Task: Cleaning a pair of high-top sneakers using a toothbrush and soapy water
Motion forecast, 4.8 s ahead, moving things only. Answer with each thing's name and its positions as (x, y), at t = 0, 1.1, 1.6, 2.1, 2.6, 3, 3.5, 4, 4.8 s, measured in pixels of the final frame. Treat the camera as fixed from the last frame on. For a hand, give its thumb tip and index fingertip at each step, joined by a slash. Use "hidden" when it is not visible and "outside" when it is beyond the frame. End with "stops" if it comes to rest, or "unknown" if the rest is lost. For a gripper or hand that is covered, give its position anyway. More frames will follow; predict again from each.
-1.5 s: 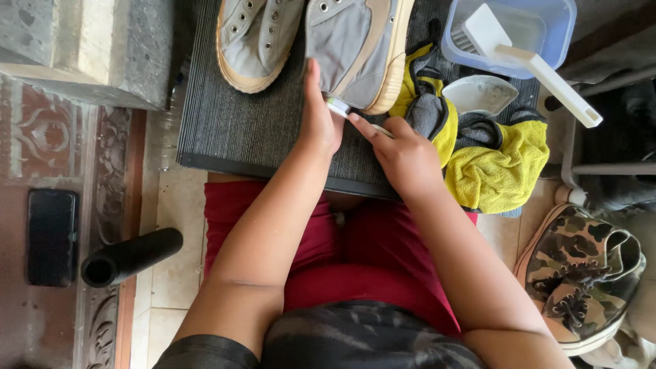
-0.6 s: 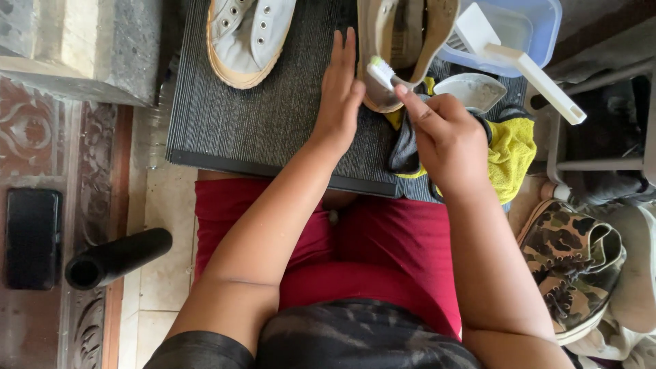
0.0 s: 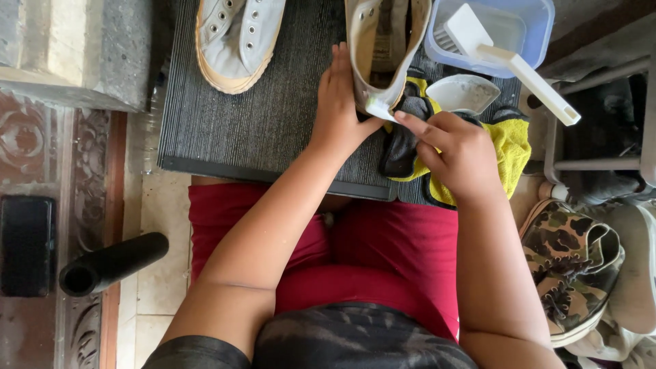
grey high-top sneaker: (385, 49) (375, 36) (347, 11) (355, 10) stops
white and green toothbrush: (390, 114) (412, 128) (460, 96) (476, 97) (460, 110) (468, 103) (485, 103) (472, 111) (468, 58)
left hand: (393, 113)/(346, 50) (361, 98)/(323, 39) (331, 94)/(311, 56) (359, 114)/(341, 60) (449, 131)/(458, 108) (449, 122)/(449, 73) (451, 120)/(448, 70) (454, 121)/(443, 73) (334, 86)/(320, 58)
right hand: (426, 136)/(402, 116) (433, 150)/(421, 126) (463, 128)/(468, 107) (471, 123)/(480, 107) (466, 128)/(464, 109) (477, 121)/(471, 105) (494, 124)/(489, 111) (477, 132)/(470, 118) (464, 94)/(475, 62)

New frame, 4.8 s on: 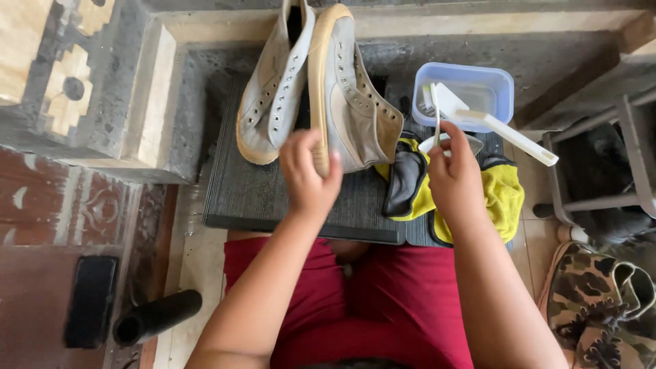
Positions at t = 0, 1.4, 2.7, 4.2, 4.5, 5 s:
grey high-top sneaker: (348, 94) (343, 81) (336, 78) (351, 104) (344, 111) (352, 110)
white and green toothbrush: (438, 123) (335, 47) (456, 86) (404, 88) (359, 109) (349, 96)
left hand: (334, 152)/(321, 134) (323, 107)/(329, 92) (407, 100)/(385, 59) (346, 136)/(324, 108) (358, 172)/(311, 116) (360, 172)/(329, 125)
right hand: (440, 149)/(444, 125) (330, 81)/(340, 51) (453, 114)/(460, 89) (430, 131)/(418, 91) (359, 150)/(364, 114) (350, 133)/(353, 102)

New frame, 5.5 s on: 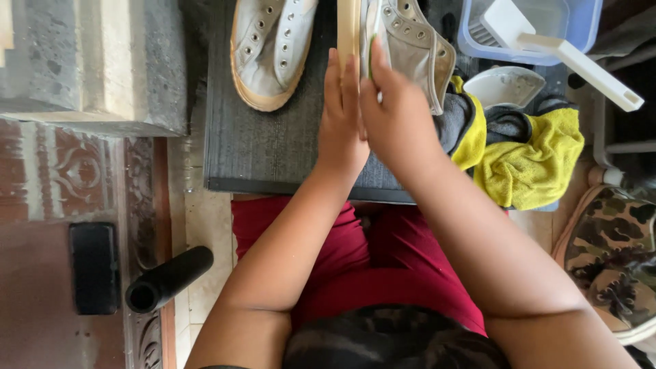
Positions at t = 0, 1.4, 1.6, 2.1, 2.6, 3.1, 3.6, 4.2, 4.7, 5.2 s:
grey high-top sneaker: (395, 46) (398, 49) (400, 47) (403, 36) (410, 17) outside outside outside outside outside
white and green toothbrush: (374, 41) (374, 61) (376, 95) (387, 107) (399, 56) (403, 21) (404, 34) (409, 48) (423, 70) (527, 32)
left hand: (370, 94)/(351, 62) (364, 99)/(350, 63) (350, 105)/(357, 61) (394, 115)/(373, 65) (386, 77)/(365, 16) (391, 75)/(366, 12) (384, 88)/(368, 14) (392, 78)/(369, 13) (391, 69)/(373, 13) (435, 88)/(441, 27)
right hand: (368, 83)/(374, 41) (376, 124)/(382, 79) (378, 156)/(381, 117) (394, 167)/(397, 128) (395, 121)/(404, 79) (398, 93)/(403, 46) (393, 107)/(403, 63) (401, 119)/(411, 75) (426, 137)/(427, 90) (516, 89)/(527, 48)

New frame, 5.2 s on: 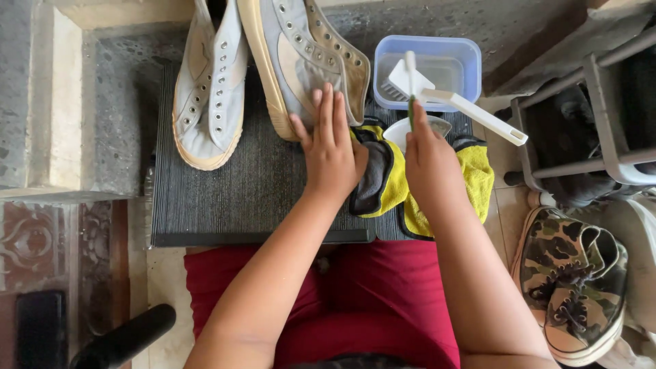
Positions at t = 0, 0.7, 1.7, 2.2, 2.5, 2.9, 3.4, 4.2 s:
grey high-top sneaker: (302, 64) (310, 62) (323, 93) (333, 101) (334, 101) (335, 101) (333, 102) (331, 105)
white and green toothbrush: (412, 92) (384, 82) (319, 137) (336, 144) (330, 147) (339, 147) (324, 155) (356, 153)
left hand: (352, 140)/(341, 93) (367, 143)/(367, 105) (290, 135)/(282, 107) (330, 138)/(277, 114) (330, 140)/(275, 114) (330, 141)/(276, 115) (327, 142)/(272, 117) (325, 141)/(267, 115)
right hand: (413, 137)/(417, 104) (395, 102)/(391, 93) (336, 178)/(332, 150) (354, 181)/(346, 156) (356, 181)/(345, 160) (364, 180)/(352, 160) (355, 184)/(338, 165) (377, 183)/(369, 163)

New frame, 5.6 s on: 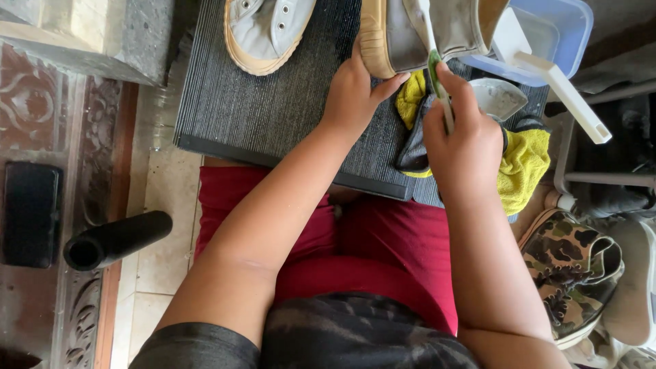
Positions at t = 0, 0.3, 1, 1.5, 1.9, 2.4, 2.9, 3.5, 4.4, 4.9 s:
grey high-top sneaker: (425, 33) (429, 33) (409, 37) (407, 35) (407, 35) (415, 40) (415, 37) (413, 35) stops
white and green toothbrush: (435, 62) (428, 89) (428, 91) (512, 71) (496, 47) (524, 61) (459, 56) (451, 56) (449, 87) (454, 80)
left hand: (405, 78)/(361, 34) (407, 78)/(366, 18) (388, 75)/(336, 15) (460, 113)/(416, 54) (465, 133)/(447, 72) (464, 130)/(462, 77) (461, 121)/(459, 81) stops
right hand: (441, 105)/(441, 71) (426, 137)/(434, 106) (427, 137)/(433, 109) (517, 109)/(517, 81) (503, 77)/(505, 57) (524, 88)/(533, 61) (466, 88)/(470, 61) (456, 88)/(461, 69) (459, 126)/(458, 108) (470, 117)/(469, 96)

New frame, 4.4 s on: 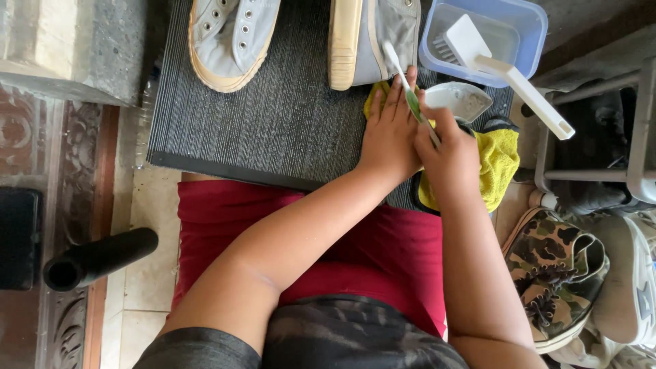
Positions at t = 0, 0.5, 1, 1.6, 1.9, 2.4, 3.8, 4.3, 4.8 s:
grey high-top sneaker: (373, 41) (373, 42) (378, 43) (379, 40) (378, 34) (377, 16) (369, 50) stops
white and green toothbrush: (410, 94) (415, 86) (426, 100) (417, 94) (405, 71) (416, 83) (436, 86) (416, 110) (416, 114)
left hand: (427, 129)/(422, 87) (428, 130)/(420, 90) (398, 113)/(401, 95) (370, 69)/(337, 24) (369, 66)/(336, 20) (369, 68)/(337, 23) (386, 106)/(398, 76) stops
right hand: (422, 131)/(421, 114) (433, 121)/(431, 101) (437, 131)/(439, 116) (425, 129)/(428, 111) (412, 108)/(417, 90) (422, 119)/(425, 104) (442, 124)/(443, 103) (419, 146)/(424, 125) (413, 154)/(422, 132)

